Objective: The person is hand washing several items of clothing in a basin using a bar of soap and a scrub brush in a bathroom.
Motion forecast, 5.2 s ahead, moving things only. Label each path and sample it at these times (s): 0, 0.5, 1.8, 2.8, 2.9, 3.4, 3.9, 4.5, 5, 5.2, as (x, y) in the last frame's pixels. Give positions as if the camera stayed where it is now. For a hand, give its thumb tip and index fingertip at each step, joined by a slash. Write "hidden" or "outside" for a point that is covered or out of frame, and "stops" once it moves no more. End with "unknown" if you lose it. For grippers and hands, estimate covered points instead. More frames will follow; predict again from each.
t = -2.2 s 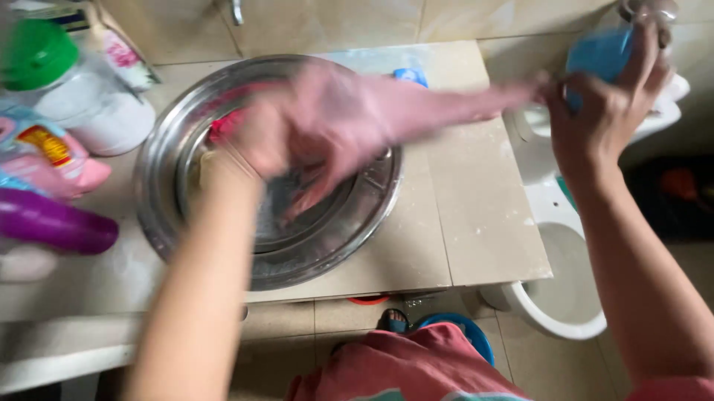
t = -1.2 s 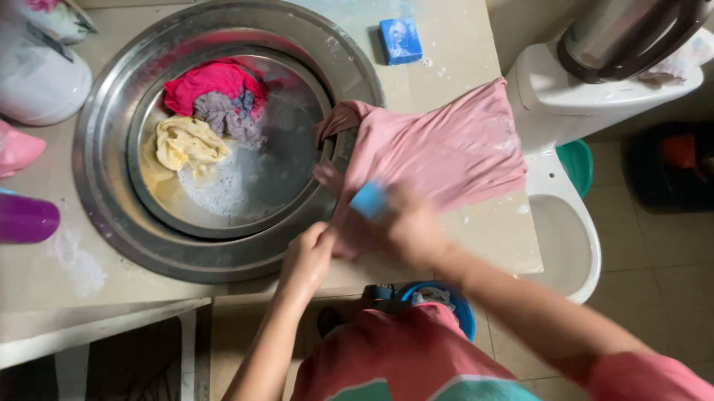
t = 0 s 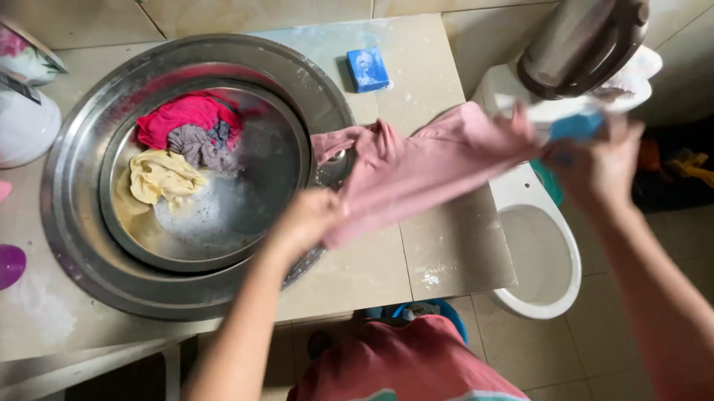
light pink shirt: (418, 169) (391, 172) (389, 192) (412, 199) (413, 201) (423, 195) (415, 192) (406, 196) (426, 179) (399, 198)
light blue scrub brush: (576, 134) (385, 50) (482, 150) (364, 94) (403, 74) (530, 127) (438, 69) (370, 137) (393, 194) (446, 149)
left hand: (344, 203)/(342, 208) (335, 216)/(335, 219) (328, 262)/(327, 254) (386, 217)/(399, 216) (388, 230)/(405, 229) (365, 228)/(373, 202) (354, 216)/(355, 220) (334, 217)/(330, 218) (339, 227)/(331, 237) (333, 234)/(324, 244)
right hand: (551, 156)/(557, 147) (387, 96)/(364, 55) (455, 175)/(458, 162) (359, 131)/(360, 118) (384, 99)/(389, 90) (538, 98)/(525, 89) (421, 100)/(422, 55) (366, 157)/(364, 134) (441, 180)/(442, 158) (446, 171)/(456, 156)

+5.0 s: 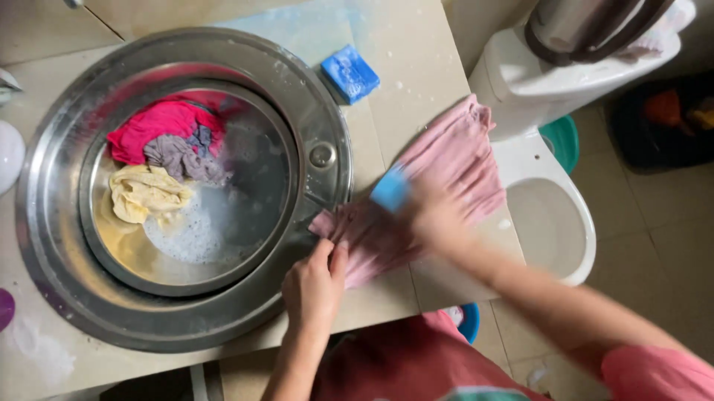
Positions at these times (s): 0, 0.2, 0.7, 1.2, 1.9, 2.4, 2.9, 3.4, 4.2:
light pink shirt: (430, 184) (401, 206) (426, 191) (418, 211) (417, 200) (417, 201) (413, 198) (422, 199) (430, 193)
light blue scrub brush: (393, 193) (448, 138) (516, 93) (453, 108) (403, 171) (468, 102) (481, 86) (482, 68) (396, 211)
left hand: (336, 245)/(328, 256) (330, 254)/(321, 266) (393, 229)/(399, 226) (341, 241)/(337, 228) (328, 251)/(321, 244) (332, 247)/(321, 241) (329, 246)/(319, 242) (338, 237)/(342, 226) (349, 269)/(335, 263)
right hand: (445, 174)/(445, 149) (450, 163)/(460, 145) (486, 114)/(514, 86) (464, 128)/(458, 120) (441, 170)/(440, 159) (456, 130)/(459, 120) (459, 120)/(464, 96) (466, 94)/(464, 74) (401, 253)/(392, 232)

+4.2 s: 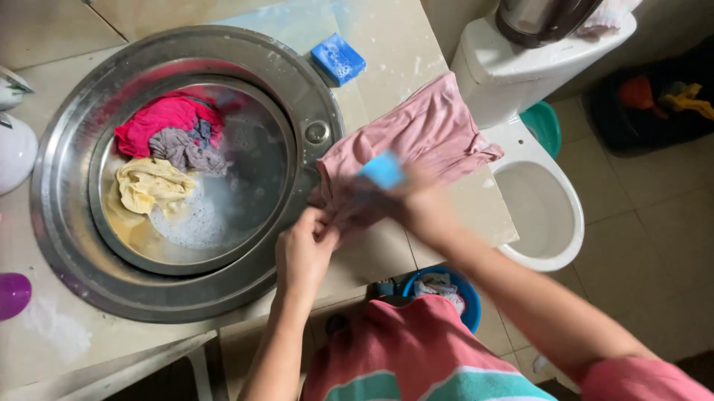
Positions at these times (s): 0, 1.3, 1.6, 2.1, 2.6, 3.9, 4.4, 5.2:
light pink shirt: (407, 150) (68, 100) (182, 196) (221, 179) (176, 147) (150, 142) (87, 75) (175, 160)
light blue scrub brush: (380, 177) (407, 135) (377, 126) stops
left hand: (339, 225)/(327, 221) outside (187, 188)/(192, 191) (235, 193)/(237, 194) (182, 158)/(184, 123) (100, 116)/(132, 119) (63, 65)/(90, 63) (152, 166)/(163, 160)
right hand: (385, 209)/(376, 189) (381, 148)/(386, 119) (227, 174)/(220, 146) (229, 175)/(237, 161) (183, 152)/(187, 122) (186, 137)/(201, 113) (160, 126)/(150, 134) (165, 115)/(160, 124)

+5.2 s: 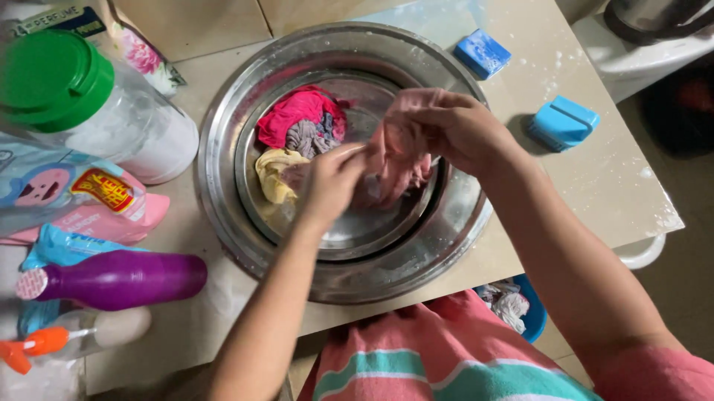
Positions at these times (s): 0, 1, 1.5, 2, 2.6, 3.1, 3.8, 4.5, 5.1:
light pink shirt: (396, 150) (363, 138) (355, 149) (336, 118) (380, 142) (361, 126) (362, 150) (355, 133) (381, 162)
left hand: (359, 157)/(364, 151) (391, 113)/(402, 125) (395, 128)/(401, 130) (315, 38)/(316, 27) (370, 158)/(380, 152) (354, 90)/(361, 109) (370, 133)/(366, 127) (394, 132)/(388, 108) (360, 84)/(370, 91)
right hand: (417, 105)/(402, 115) (376, 162)/(369, 161) (361, 174)/(362, 164) (388, 182)/(384, 164) (368, 103)/(361, 117) (372, 142)/(378, 112) (345, 186)/(353, 194) (375, 167)/(370, 160) (398, 123)/(394, 130)

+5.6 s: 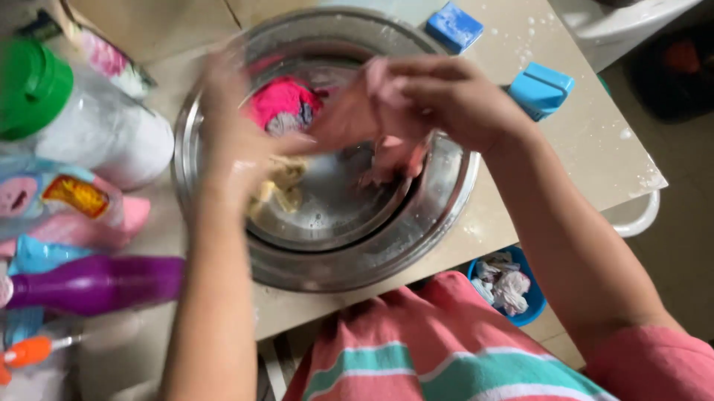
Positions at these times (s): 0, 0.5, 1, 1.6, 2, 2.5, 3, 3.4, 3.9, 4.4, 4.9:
light pink shirt: (374, 117) (424, 120) (632, 7) (670, 26) (596, 120) (577, 128) (569, 113) (577, 114) (573, 122) (555, 139) (514, 140)
light blue scrub brush: (540, 91) (526, 107) (636, 107) outside outside (513, 6) (535, 161) (513, 187) (579, 143) (578, 111) (647, 76)
left hand: (276, 116)/(229, 65) (485, 67)/(482, 62) outside (598, 79)/(591, 65) (565, 189)/(581, 167) (572, 193)/(562, 175) (544, 199)/(543, 186) (540, 209)/(537, 189) (541, 213)/(544, 206) (493, 223)/(491, 220) (623, 135)/(627, 117)
right hand: (407, 78)/(387, 68) (511, 121)/(516, 64) (614, 127)/(524, 79) outside (695, 75)/(679, 43) (505, 50)/(474, 20) (565, 135)/(556, 119) (553, 145)/(538, 130) (614, 80)/(616, 52) (564, 149)/(559, 131) (619, 101)/(622, 79)

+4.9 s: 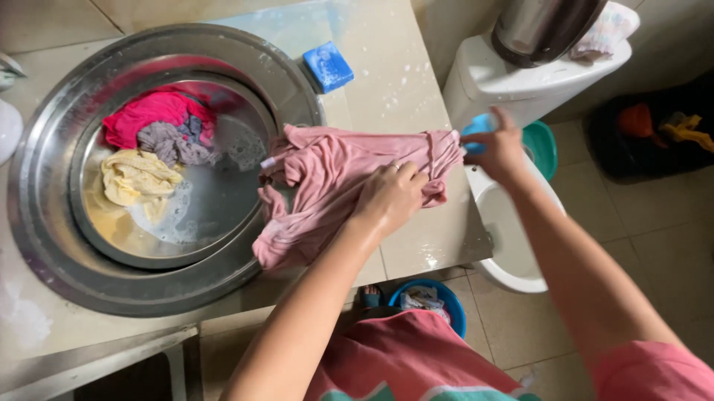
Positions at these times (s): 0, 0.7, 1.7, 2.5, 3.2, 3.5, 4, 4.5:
light pink shirt: (340, 184) (330, 192) (280, 178) (322, 209) (322, 207) (322, 212) (435, 51) (569, 98)
light blue scrub brush: (479, 135) (461, 123) (420, 133) (398, 108) (364, 215) (437, 140) (559, 56) hidden
left hand: (418, 195)/(420, 178) (301, 158)/(311, 163) (165, 125)/(229, 116) (344, 251)/(327, 255) (328, 264)/(316, 274) (326, 259)/(319, 254) (431, 147)/(423, 96) (498, 220)/(478, 208)
right hand: (462, 155)/(464, 134) (442, 150)/(441, 137) (412, 143)/(423, 146) (387, 129)/(385, 93) (390, 228)/(374, 206) (414, 164)/(413, 145) (633, 8)/(609, 0) unknown

